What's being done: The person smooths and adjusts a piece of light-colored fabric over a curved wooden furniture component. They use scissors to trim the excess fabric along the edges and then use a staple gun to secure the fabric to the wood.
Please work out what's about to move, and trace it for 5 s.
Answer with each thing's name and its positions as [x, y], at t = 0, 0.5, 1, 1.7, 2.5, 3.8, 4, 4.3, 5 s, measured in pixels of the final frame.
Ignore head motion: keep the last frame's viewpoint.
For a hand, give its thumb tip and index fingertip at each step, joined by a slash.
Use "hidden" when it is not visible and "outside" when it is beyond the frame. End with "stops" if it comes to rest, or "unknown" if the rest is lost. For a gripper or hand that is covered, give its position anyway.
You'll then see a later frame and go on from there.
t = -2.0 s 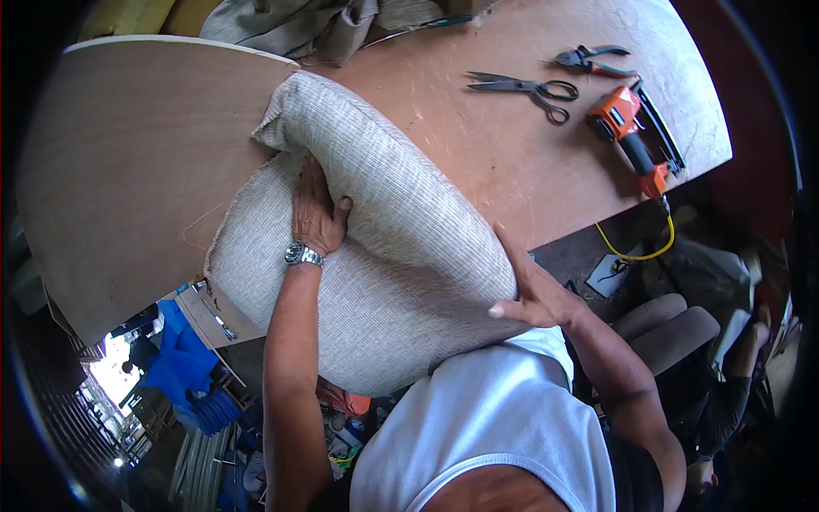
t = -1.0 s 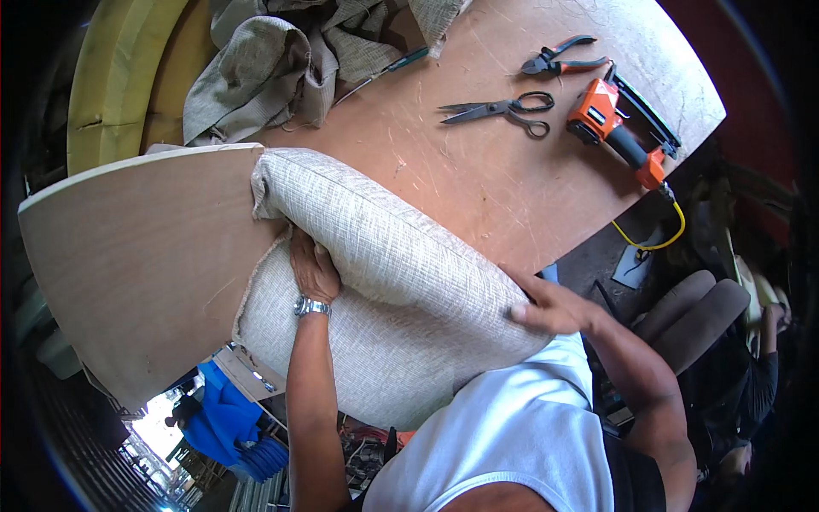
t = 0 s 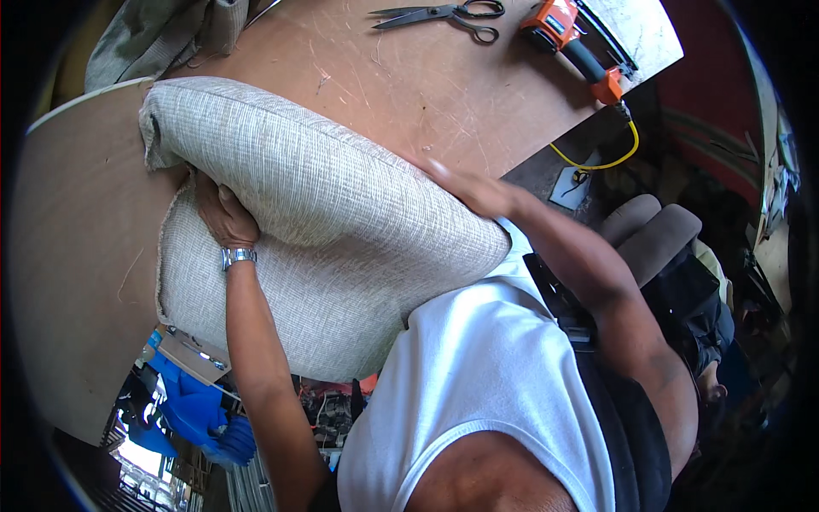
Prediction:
light beige woven fabric cover: [320, 237] [305, 233] [293, 243] [295, 209] [289, 218] [294, 263] [296, 240] [322, 236] [326, 250]
left hand: [225, 186]/[205, 156] [241, 169]/[206, 145] [232, 163]/[209, 140] [263, 140]/[252, 138] [350, 342]/[360, 314] [325, 333]/[299, 344] [314, 269]/[278, 271] [285, 236]/[246, 234] [275, 233]/[238, 228]
right hand: [433, 165]/[395, 159] [327, 243]/[298, 154] [327, 235]/[280, 213] [343, 239]/[304, 228] [258, 204]/[231, 180] [252, 212]/[222, 191] [255, 212]/[223, 195] [246, 221]/[217, 211] [475, 299]/[446, 293]

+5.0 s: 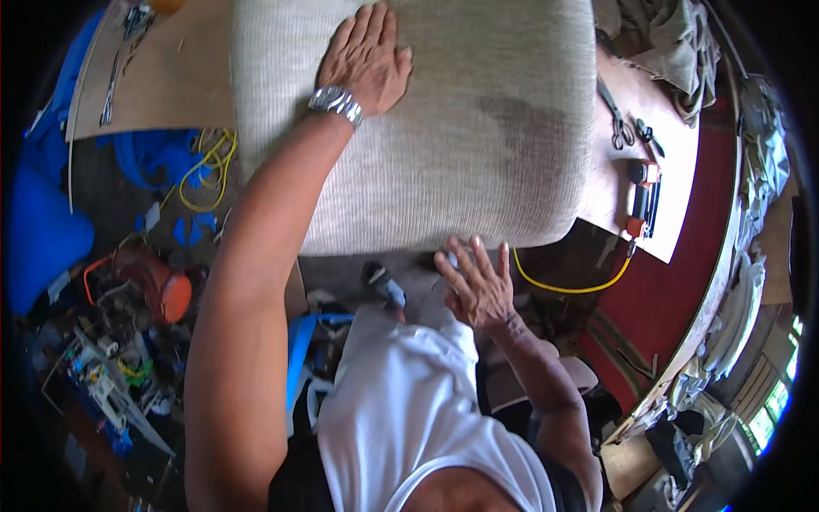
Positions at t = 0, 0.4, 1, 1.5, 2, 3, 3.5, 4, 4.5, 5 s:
light beige woven fabric cover: [422, 102] [419, 86] [403, 91] [399, 87] [444, 80] [405, 15] [415, 24] [481, 84] [544, 141] hidden
left hand: [402, 46]/[387, 8] [409, 44]/[390, 7] [474, 294]/[474, 270] [488, 191]/[449, 147] [441, 84]/[400, 30] [388, 33]/outside outside outside [598, 203]/[603, 191] [556, 325]/[572, 320]
right hand: [450, 285]/[440, 253] [417, 144]/[418, 99] [394, 35]/outside [403, 35]/[402, 5] [406, 45]/[394, 10] outside outside [469, 184]/[485, 149] [454, 403]/[445, 395] [474, 409]/[471, 396]

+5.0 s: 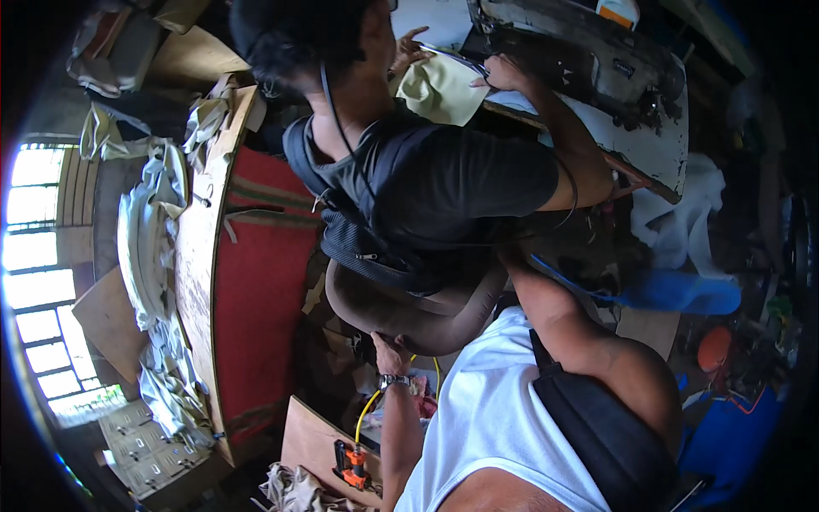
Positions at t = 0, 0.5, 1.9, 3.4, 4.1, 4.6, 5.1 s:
left hand: [396, 335]/[376, 331] [400, 346]/[373, 336] [403, 346]/[372, 337] [411, 331]/[377, 325] [516, 386]/[517, 383] [582, 431]/[585, 418] outside/[554, 500]
right hand: [495, 212]/[495, 221] [466, 102]/[485, 95] [469, 114]/[479, 106] [468, 198]/[472, 185] [515, 205]/[519, 206] [485, 353]/[499, 338] [402, 497]/[404, 484]

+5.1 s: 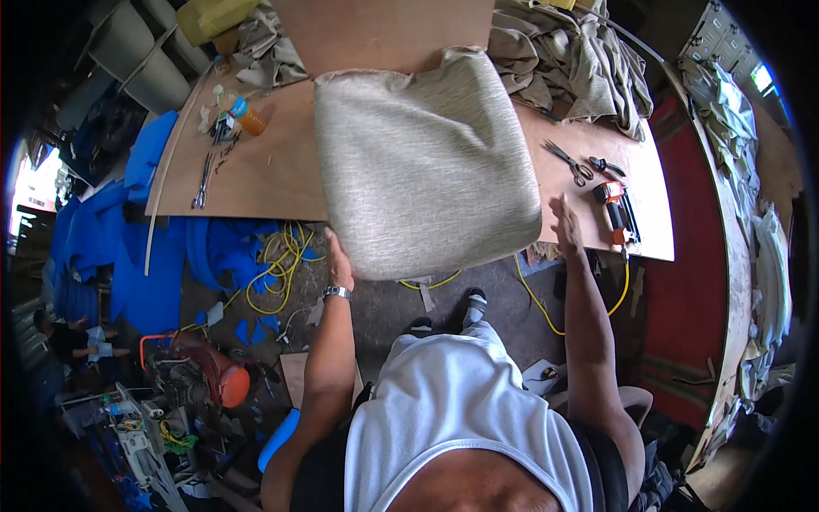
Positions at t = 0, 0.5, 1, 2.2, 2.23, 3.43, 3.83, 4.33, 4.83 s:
light beige woven fabric cover: [425, 166] [434, 151] [430, 149] [452, 114] [453, 114] [488, 124] [439, 146] [433, 146] [421, 148]
left hand: [324, 233]/[338, 228] [451, 276]/[447, 240] [423, 142]/[405, 119] [407, 138]/[394, 115] [408, 138]/[395, 115] [429, 103]/[424, 93] [432, 106]/[425, 93] [428, 102]/[421, 88] [440, 96]/[432, 92]
right hand: [562, 198]/[552, 198] [501, 239]/[524, 214] [506, 260]/[521, 223] [482, 172]/[512, 147] [477, 158]/[507, 134] [485, 242]/[517, 219] [449, 151]/[479, 121] [477, 231]/[486, 200] [412, 159]/[415, 136]

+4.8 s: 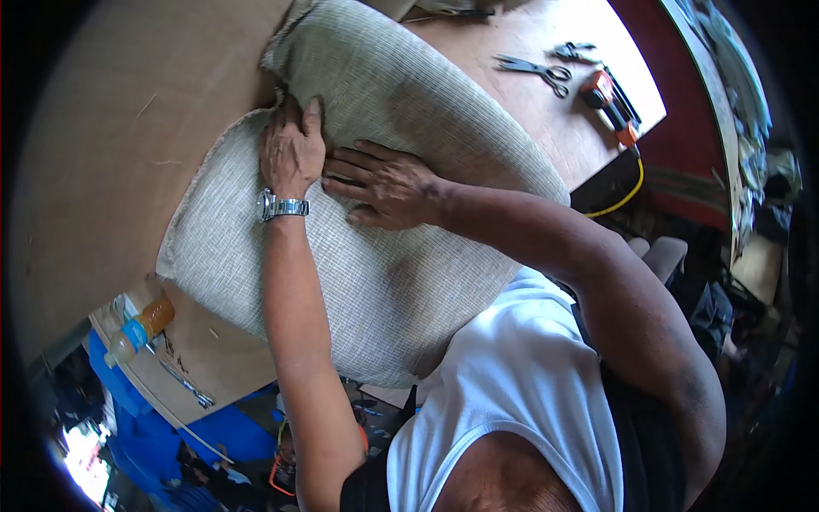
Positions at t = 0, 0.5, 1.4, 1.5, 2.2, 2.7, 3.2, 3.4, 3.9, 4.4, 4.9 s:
light beige woven fabric cover: [358, 205] [338, 210] [289, 209] [298, 201] [323, 204] [346, 216] [385, 211] [392, 222] [383, 236] [394, 236] [395, 226]
left hand: [313, 102]/[291, 96] [294, 354]/[278, 345] [214, 260]/[182, 262] [303, 305]/[260, 295] [306, 151]/[272, 133] [286, 143]/[251, 132] [363, 157]/[323, 138] [353, 153]/[316, 135] [476, 322]/[474, 304] [504, 280]/[475, 257] [432, 273]/[378, 253]
right hand: [355, 218]/[329, 182] [307, 190]/[284, 158] [292, 170]/[274, 134] [297, 165]/[275, 130] [285, 167]/[265, 138] [484, 203]/[484, 155] [573, 243]/[575, 211] [538, 299]/[521, 277] [436, 280]/[414, 257] [421, 277]/[404, 248] [511, 230]/[478, 192]

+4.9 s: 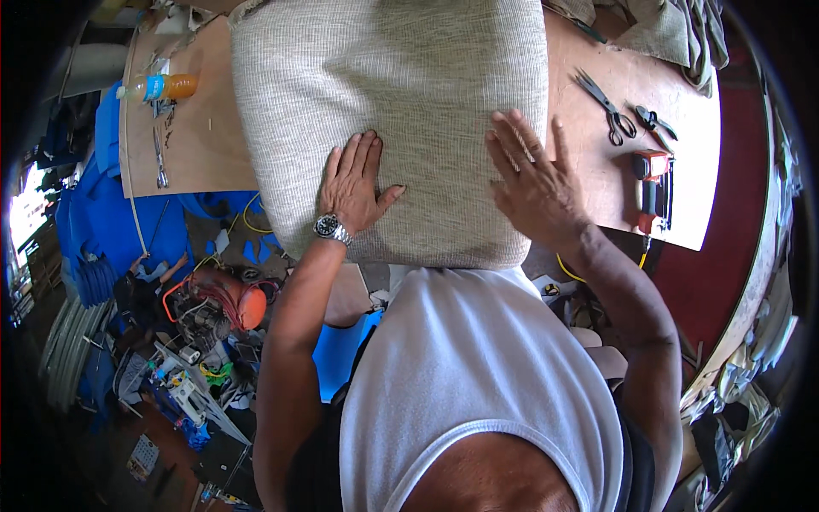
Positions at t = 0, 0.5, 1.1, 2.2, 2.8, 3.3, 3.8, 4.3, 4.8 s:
light beige woven fabric cover: [397, 122] [390, 103] [387, 90] [386, 107] [387, 112] [386, 113] [388, 111] [397, 104] [405, 95]
left hand: [400, 186]/[372, 139] [398, 177]/[377, 136] [379, 50]/[389, 21] [368, 49]/[375, 40] [363, 21]/[372, 5] [374, 23]/[371, 11] [381, 30]/[382, 11] [377, 29]/[385, 16] [360, 29]/[367, 10]
right hand: [480, 189]/[476, 139] [391, 135]/[382, 94] [368, 80]/[370, 47] [374, 81]/[386, 46] [363, 82]/[383, 34] [363, 78]/[388, 28] [370, 74]/[391, 35] [390, 60]/[397, 43] [616, 153]/[626, 129]

